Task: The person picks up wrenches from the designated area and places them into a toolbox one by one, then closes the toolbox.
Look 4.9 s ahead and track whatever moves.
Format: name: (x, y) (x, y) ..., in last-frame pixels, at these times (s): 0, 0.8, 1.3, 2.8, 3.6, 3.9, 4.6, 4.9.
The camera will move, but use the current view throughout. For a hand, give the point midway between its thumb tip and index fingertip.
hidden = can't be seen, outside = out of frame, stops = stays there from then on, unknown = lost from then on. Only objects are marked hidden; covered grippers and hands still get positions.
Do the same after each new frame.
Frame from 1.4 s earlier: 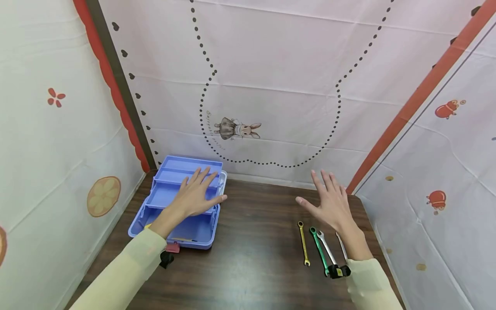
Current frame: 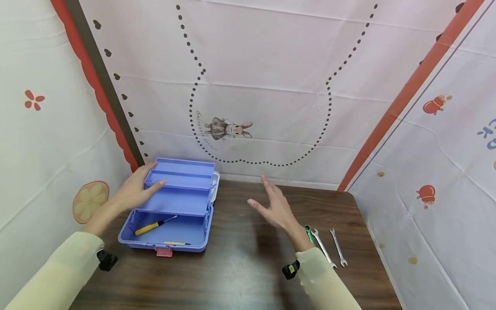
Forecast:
blue plastic toolbox: (171, 207) (171, 207) (171, 207) (171, 206) (180, 204) (194, 205) (230, 210) (240, 214)
left hand: (156, 173) (124, 191) (130, 202) (131, 206) (139, 202) (153, 202) (190, 207) (201, 211)
right hand: (253, 189) (223, 204) (214, 212) (207, 217) (216, 214) (229, 213) (265, 219) (275, 223)

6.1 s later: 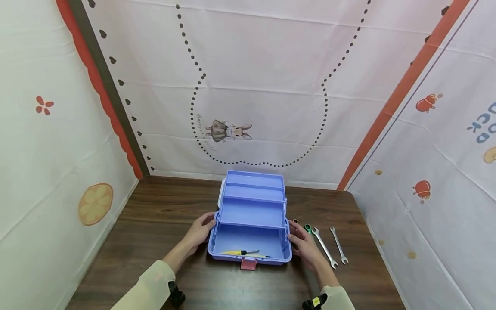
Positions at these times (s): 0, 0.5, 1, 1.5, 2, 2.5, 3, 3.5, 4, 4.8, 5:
right hand: (284, 229) (285, 230) (285, 230) (285, 230) (285, 230) (281, 230) (280, 231) (281, 232) (280, 232) (294, 231) (298, 232)

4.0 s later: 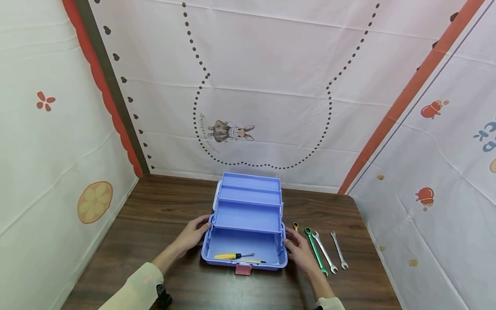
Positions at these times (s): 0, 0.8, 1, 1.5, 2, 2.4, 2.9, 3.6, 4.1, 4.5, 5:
yellow ratchet wrench: (296, 227) (296, 227) (296, 227) (296, 227) (296, 227) (296, 227) (290, 238) (287, 238) (284, 241) stops
right hand: (281, 235) (294, 234) (298, 235) (300, 238) (298, 241) (297, 242) (296, 240) (297, 243) (296, 245) stops

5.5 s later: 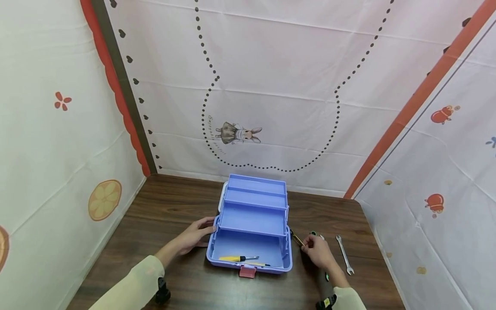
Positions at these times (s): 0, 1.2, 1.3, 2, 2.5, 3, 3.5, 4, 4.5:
yellow ratchet wrench: (300, 242) (301, 217) (299, 217) (278, 213) (264, 217) (255, 221) (253, 223) stops
right hand: (302, 249) (301, 224) (298, 222) (278, 219) (265, 222) (254, 224) stops

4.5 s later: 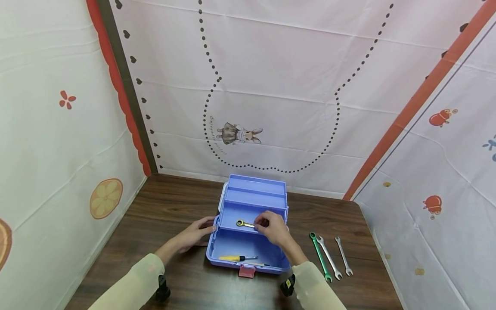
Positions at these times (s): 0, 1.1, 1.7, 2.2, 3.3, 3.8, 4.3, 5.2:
green ratchet wrench: (320, 257) (320, 257) (320, 257) (320, 257) (317, 248) (308, 244) (310, 248) (309, 248)
right hand: (252, 226) (259, 219) (287, 223) (309, 234) (315, 248) (308, 250) (311, 254) (311, 254)

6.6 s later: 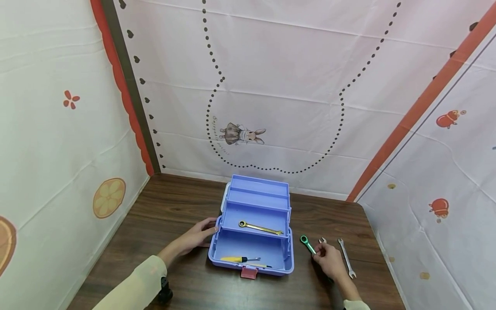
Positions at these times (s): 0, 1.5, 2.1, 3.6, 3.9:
green ratchet wrench: (312, 251) (313, 247) (316, 242) (271, 220) (265, 220)
right hand: (314, 256) (314, 251) (313, 245) (269, 224) (262, 223)

